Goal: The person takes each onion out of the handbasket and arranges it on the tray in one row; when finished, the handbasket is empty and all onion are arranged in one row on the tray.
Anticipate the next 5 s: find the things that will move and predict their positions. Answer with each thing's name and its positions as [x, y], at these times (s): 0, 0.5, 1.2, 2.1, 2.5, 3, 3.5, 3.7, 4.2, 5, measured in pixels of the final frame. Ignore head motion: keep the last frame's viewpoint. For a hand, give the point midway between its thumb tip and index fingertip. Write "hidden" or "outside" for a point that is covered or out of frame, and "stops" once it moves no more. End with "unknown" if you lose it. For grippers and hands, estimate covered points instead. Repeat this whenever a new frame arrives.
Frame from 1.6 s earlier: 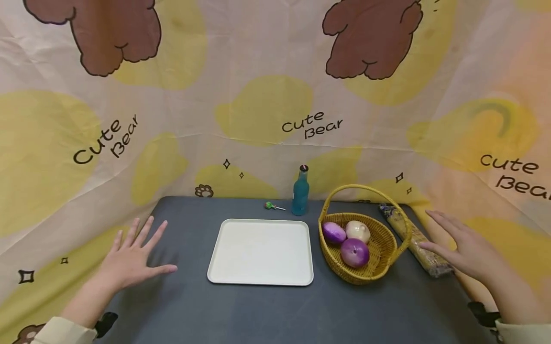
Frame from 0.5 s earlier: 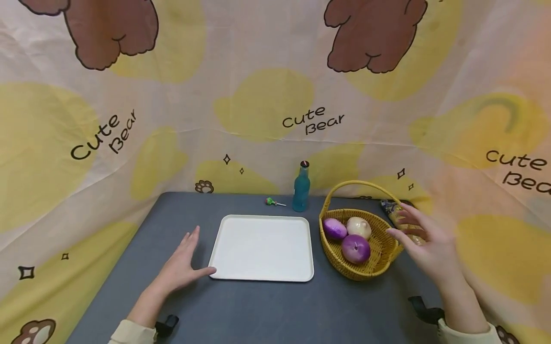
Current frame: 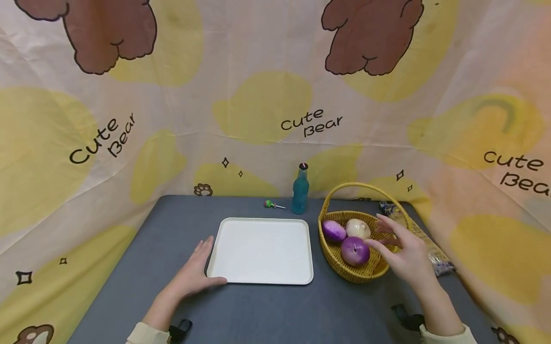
large round purple onion: [355, 251] [355, 251] [355, 251] [354, 251] [353, 250] [357, 246] [354, 237] [351, 235] [341, 232] [324, 234]
right hand: [370, 231] [356, 236] [351, 243] [348, 250] [350, 249] [353, 244] [349, 237] [346, 235] [337, 233] [319, 233]

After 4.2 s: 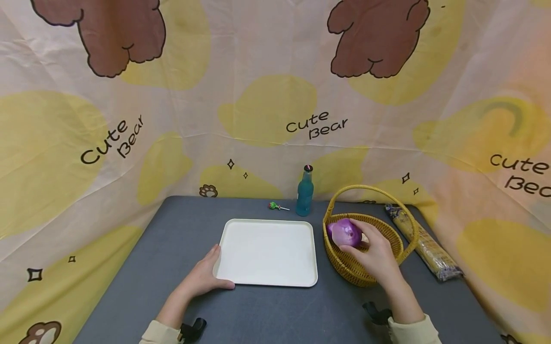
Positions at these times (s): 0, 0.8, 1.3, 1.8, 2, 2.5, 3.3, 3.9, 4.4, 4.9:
large round purple onion: [346, 234] [329, 235] [321, 232] [310, 232] [308, 232] [293, 232] [277, 232] [266, 234] [257, 236] [247, 238]
right hand: [342, 235] [324, 235] [316, 234] [305, 234] [301, 234] [288, 233] [270, 233] [260, 235] [250, 237] [240, 238]

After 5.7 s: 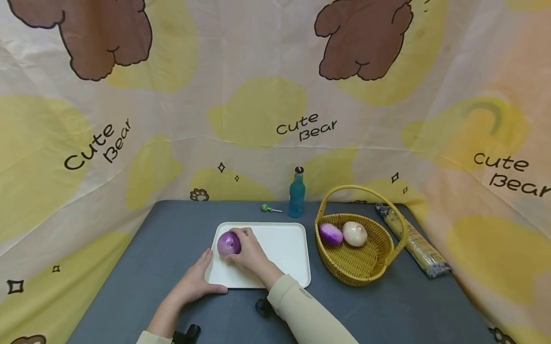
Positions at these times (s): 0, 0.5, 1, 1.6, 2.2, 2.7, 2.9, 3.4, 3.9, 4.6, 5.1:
right hand: [224, 244] [223, 244] [224, 242] [233, 235] [248, 229] [269, 224] [278, 223] [305, 218] [322, 218] [341, 221] [347, 226]

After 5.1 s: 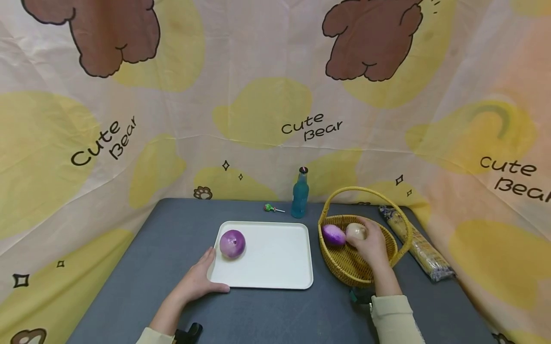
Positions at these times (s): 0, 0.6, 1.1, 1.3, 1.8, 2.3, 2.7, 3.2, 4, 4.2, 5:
white onion: [356, 234] [355, 235] [357, 233] [357, 228] [354, 224] [347, 222] [336, 223] [324, 223] [297, 226] [292, 227] [274, 234]
right hand: [350, 227] [350, 233] [353, 230] [353, 225] [349, 221] [340, 221] [328, 222] [315, 224] [289, 227] [284, 227] [266, 233]

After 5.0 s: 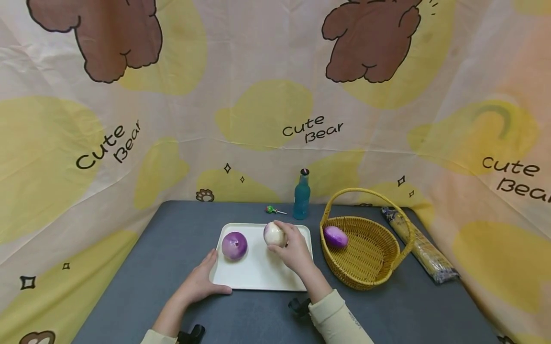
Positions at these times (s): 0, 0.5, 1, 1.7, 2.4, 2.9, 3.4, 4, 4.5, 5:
white onion: [275, 235] [265, 240] [262, 244] [257, 245] stops
right hand: [267, 234] [258, 238] [254, 241] [254, 243] [265, 233] [281, 227] [297, 223] [316, 220] [330, 221] [335, 228]

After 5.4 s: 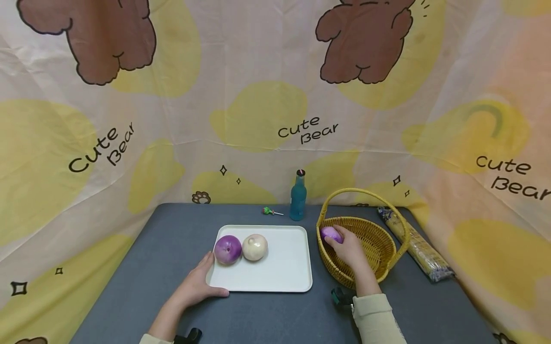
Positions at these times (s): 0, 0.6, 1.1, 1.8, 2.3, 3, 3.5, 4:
small oval purple onion: [332, 236] [335, 232] [332, 231] [313, 233] [299, 236] [285, 244] stops
right hand: [327, 232] [331, 228] [330, 227] [311, 230] [296, 233] [281, 240] [279, 243] [278, 244]

